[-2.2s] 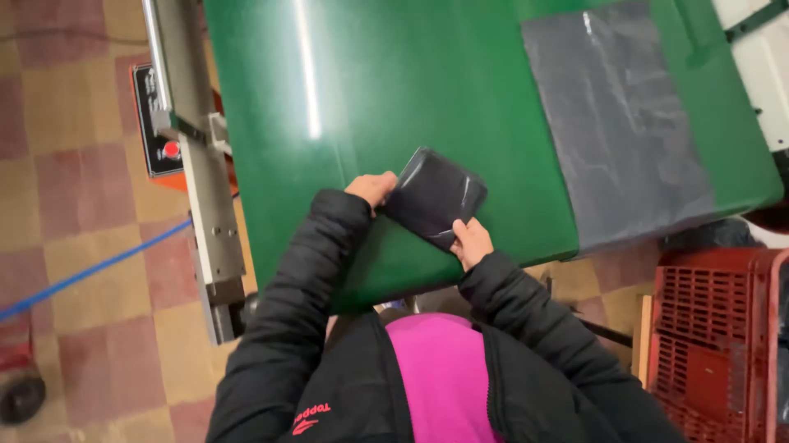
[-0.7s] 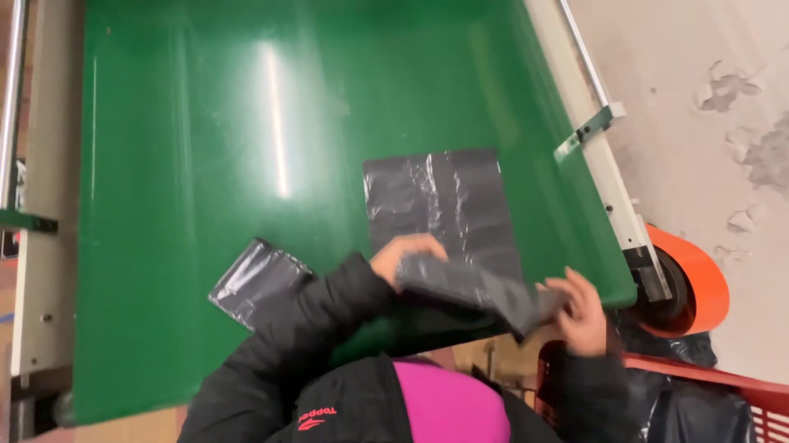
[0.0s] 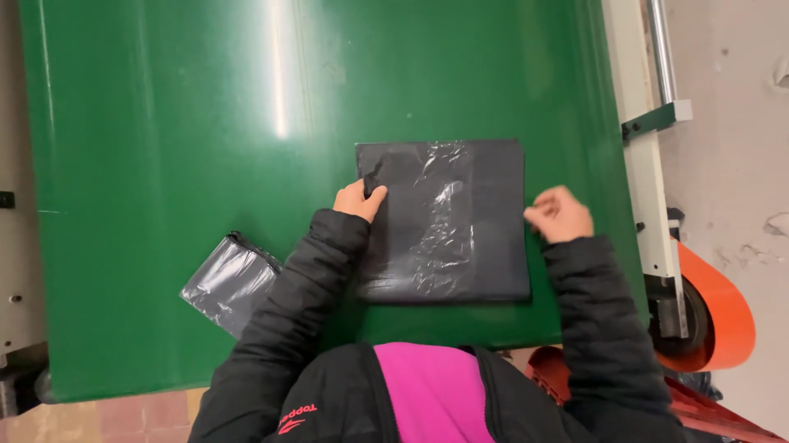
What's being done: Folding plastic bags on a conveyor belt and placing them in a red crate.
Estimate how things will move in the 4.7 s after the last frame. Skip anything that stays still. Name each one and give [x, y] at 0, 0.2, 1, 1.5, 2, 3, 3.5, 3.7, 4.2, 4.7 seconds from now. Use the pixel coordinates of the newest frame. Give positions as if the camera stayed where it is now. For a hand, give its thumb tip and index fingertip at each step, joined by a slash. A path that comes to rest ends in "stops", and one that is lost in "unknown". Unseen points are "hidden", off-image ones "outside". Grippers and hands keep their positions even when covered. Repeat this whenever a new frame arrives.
black plastic bag: [232, 283] [232, 283] [232, 283] [232, 283] [232, 283] [294, 217] [359, 275] [427, 325] [566, 413] hidden
black plastic bag: [444, 221] [443, 227] [459, 240] [459, 242] [472, 247] [303, 232] [361, 300] [434, 355] [583, 424] [612, 439]
left hand: [383, 188]/[376, 184] [383, 189]/[377, 185] [357, 198]/[391, 196] [404, 277]/[401, 275] [449, 220]/[430, 231] [275, 220]/[242, 201] [339, 299]/[335, 279] [421, 346]/[442, 332] [573, 421]/[600, 415] [498, 359]/[514, 345]
right hand: [525, 214]/[537, 207] [498, 171]/[511, 141] [510, 273]/[507, 269] [460, 299]/[454, 277] [489, 274]/[486, 260] [317, 240]/[334, 217] [364, 311]/[408, 259] [443, 358]/[465, 331] outside outside/[623, 437]

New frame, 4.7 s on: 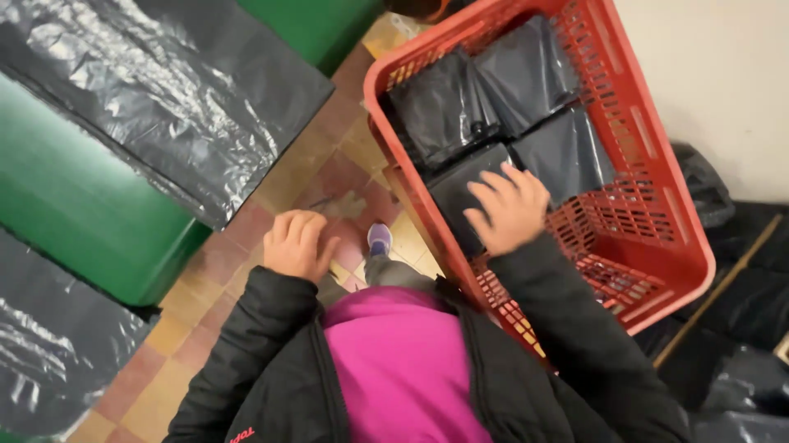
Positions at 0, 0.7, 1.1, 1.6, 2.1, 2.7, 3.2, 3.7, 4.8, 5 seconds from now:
black plastic bag: [55, 338] [55, 338] [52, 306] [11, 407] [99, 335] [127, 339] [125, 335] [167, 344] [217, 354] [219, 337]
left hand: [335, 239]/[323, 219] [219, 368]/[216, 369] outside/[143, 419] outside outside outside outside/[42, 339] [43, 430]/[54, 407] outside/[166, 442] [128, 418]/[139, 417]
right hand: [469, 210]/[476, 186] [475, 197]/[472, 171] [208, 388]/[168, 376] [191, 399]/[171, 396] outside [47, 286]/[21, 267] [15, 333]/outside [155, 378]/[137, 385] [239, 429]/[207, 438] [213, 386]/[200, 378]

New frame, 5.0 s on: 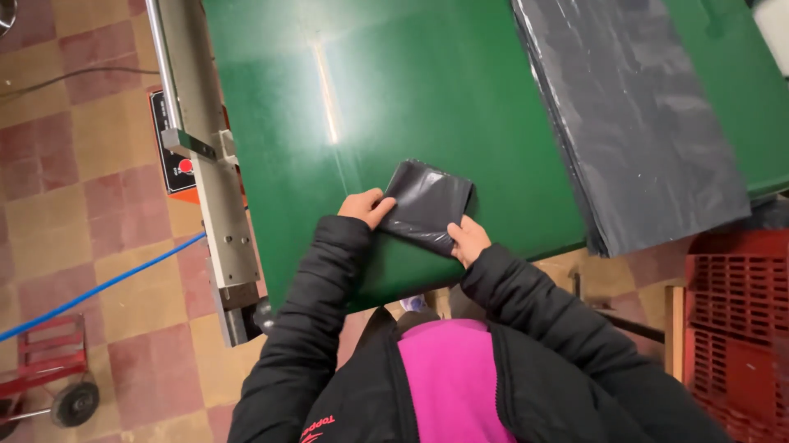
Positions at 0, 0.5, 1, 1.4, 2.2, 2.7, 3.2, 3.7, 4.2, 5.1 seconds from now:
black plastic bag: [427, 207] [411, 201] [398, 192] [398, 192] [398, 192] [398, 192] [398, 192] [398, 192] [398, 192] [481, 159]
black plastic bag: [631, 111] [631, 111] [611, 65] [597, 67] [575, 60] [570, 57] [597, 67] [601, 81] [605, 94] [499, 158]
left hand: [389, 198]/[384, 207] [499, 215]/[491, 180] [632, 186]/[646, 175] [540, 49]/[544, 63] [559, 45]/[551, 19] [461, 61]/[502, 57] [538, 96]/[516, 70] [557, 140]/[549, 140] [569, 73]/[555, 96] [468, 147]/[448, 142]
right hand: [449, 223]/[439, 212] [544, 265]/[530, 264] [674, 210]/[670, 188] [691, 38]/[689, 18] [584, 28]/[591, 5] [638, 1]/outside [646, 95]/[637, 86] [576, 142]/[571, 115] [613, 130]/[610, 112] [504, 178]/[501, 164]

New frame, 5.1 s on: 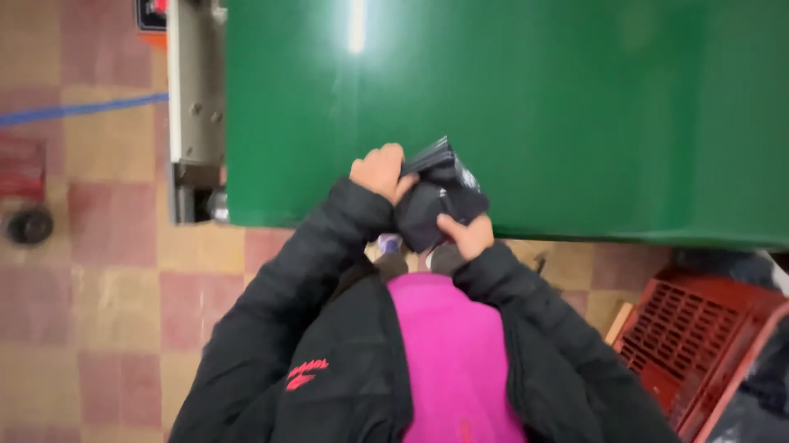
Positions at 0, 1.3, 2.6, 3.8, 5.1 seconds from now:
black plastic bag: [436, 185] [723, 272] hidden hidden hidden
black plastic bag: [441, 201] [677, 260] hidden hidden hidden
black plastic bag: hidden [467, 101] [343, 67] [345, 66] [381, 133]
left hand: [415, 176]/[395, 163] [579, 214]/[583, 193] [257, 172]/[265, 171] [271, 27]/[260, 8] [298, 124]/[278, 92]
right hand: [445, 218]/[451, 200] [741, 295]/[737, 287] [456, 209]/[455, 197] [403, 8]/outside [422, 145]/[409, 130]

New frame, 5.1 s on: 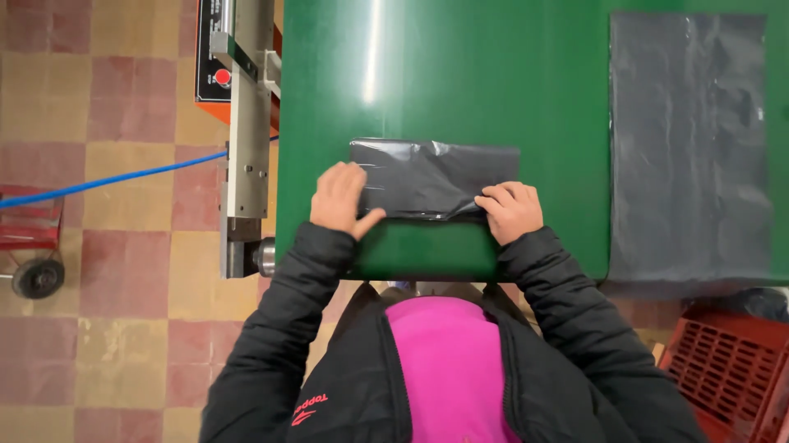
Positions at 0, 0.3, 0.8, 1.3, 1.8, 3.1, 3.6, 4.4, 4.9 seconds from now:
black plastic bag: [434, 181] [428, 180] [442, 193] [412, 196] [389, 168] stops
black plastic bag: [688, 150] [688, 150] [688, 150] [688, 150] [648, 135] [648, 62] [669, 83] [663, 122] [713, 137]
left hand: [370, 197]/[349, 165] [378, 227]/[376, 222] [405, 177]/[396, 191] [433, 227]/[422, 197] [627, 264]/[648, 257] [633, 41]/[633, 42] [591, 72]/[552, 51] [666, 88]/[640, 120] [710, 99]/[693, 92]
right hand: [489, 209]/[478, 197] [420, 239]/[407, 214] [454, 229]/[445, 223] [529, 290]/[517, 282] [664, 275]/[676, 261] outside [735, 118]/[737, 107] [648, 173]/[638, 155] [710, 164]/[708, 159]

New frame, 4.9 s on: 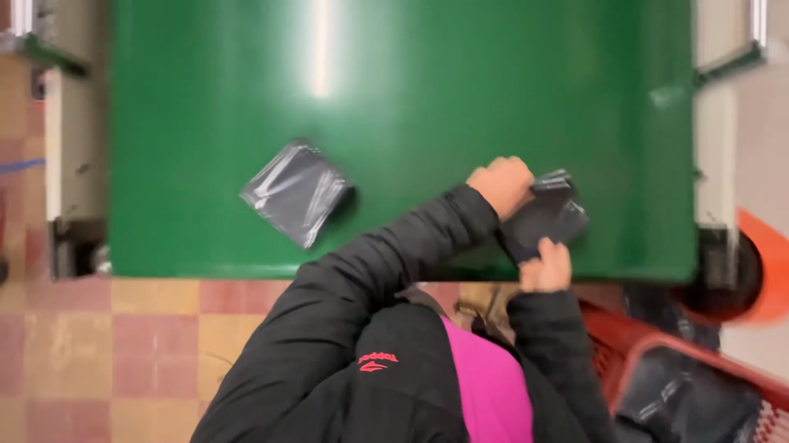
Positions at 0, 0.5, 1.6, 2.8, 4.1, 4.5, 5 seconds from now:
black plastic bag: [296, 193] [341, 174] [617, 337] hidden hidden hidden hidden
black plastic bag: [545, 218] [352, 186] [591, 337] [723, 337] hidden hidden hidden
black plastic bag: hidden hidden hidden [318, 106] [277, 137] [309, 147] [308, 113]
left hand: [525, 190]/[513, 183] [328, 159]/[313, 147] [602, 326]/[647, 323] [412, 275]/[414, 255] [252, 270]/[263, 256] [249, 172]/[257, 176] [247, 156]/[238, 164]
right hand: [544, 241]/[545, 236] [370, 198]/[383, 174] [593, 353]/[612, 343] [694, 321]/[722, 312] [372, 250]/[355, 233] [396, 151]/[396, 140] [376, 86]/[389, 64]

